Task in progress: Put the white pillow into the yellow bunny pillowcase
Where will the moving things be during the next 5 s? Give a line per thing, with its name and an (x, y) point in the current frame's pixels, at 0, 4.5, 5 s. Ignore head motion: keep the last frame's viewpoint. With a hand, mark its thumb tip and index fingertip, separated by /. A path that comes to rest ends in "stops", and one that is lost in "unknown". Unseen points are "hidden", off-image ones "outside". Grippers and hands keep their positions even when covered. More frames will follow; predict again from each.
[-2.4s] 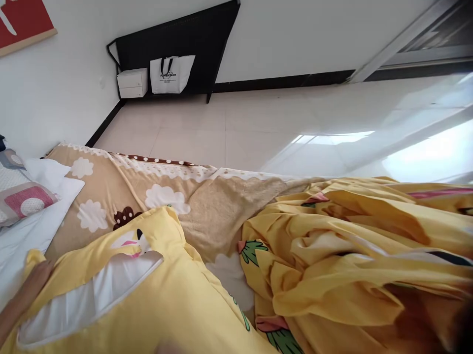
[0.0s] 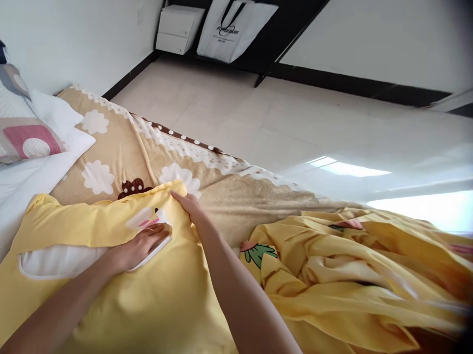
white pillow in yellow bunny pillowcase: (115, 280) (132, 242) (138, 235)
left hand: (162, 241)/(172, 239) (9, 211)/(12, 219) (63, 205)/(64, 207)

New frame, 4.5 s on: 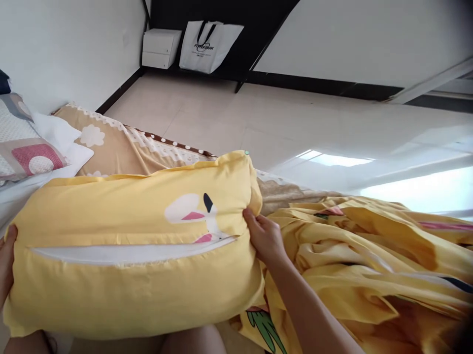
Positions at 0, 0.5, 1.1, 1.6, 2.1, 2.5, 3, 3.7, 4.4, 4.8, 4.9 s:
white pillow in yellow bunny pillowcase: (137, 251) (143, 242) (139, 220) (145, 224) (139, 214) (136, 213) (139, 207) (138, 214) (131, 220) (137, 215) (140, 211)
left hand: (17, 229)/(20, 237) (69, 218)/(68, 221) (52, 217)/(51, 228) (60, 218)/(63, 225) (96, 207)/(93, 195) (98, 208)/(93, 196) (99, 201)/(95, 191) (86, 203)/(88, 196) (64, 247)/(58, 242) (51, 210)/(57, 219) (21, 216)/(28, 221)

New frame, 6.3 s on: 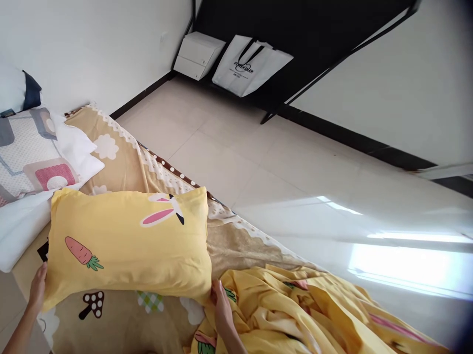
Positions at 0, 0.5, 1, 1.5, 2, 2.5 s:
white pillow in yellow bunny pillowcase: (129, 242) (129, 265) (125, 270) (144, 277) (150, 276) (129, 261)
left hand: (49, 265)/(52, 265) (35, 269)/(38, 276) (125, 235)/(130, 229) (184, 196)/(170, 208) (199, 199)/(179, 211) (143, 203)/(138, 200)

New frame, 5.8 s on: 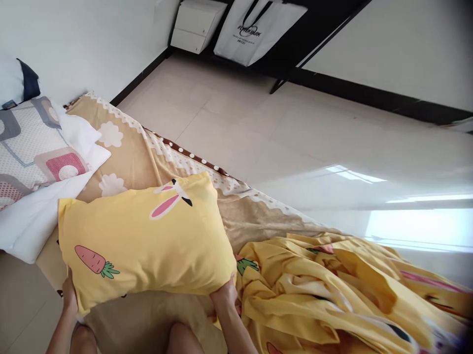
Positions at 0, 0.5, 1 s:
left hand: (66, 266)/(74, 273) (65, 243)/(58, 236) (98, 219)/(90, 209)
right hand: (236, 270)/(224, 266) (214, 256)/(225, 247) (186, 203)/(189, 195)

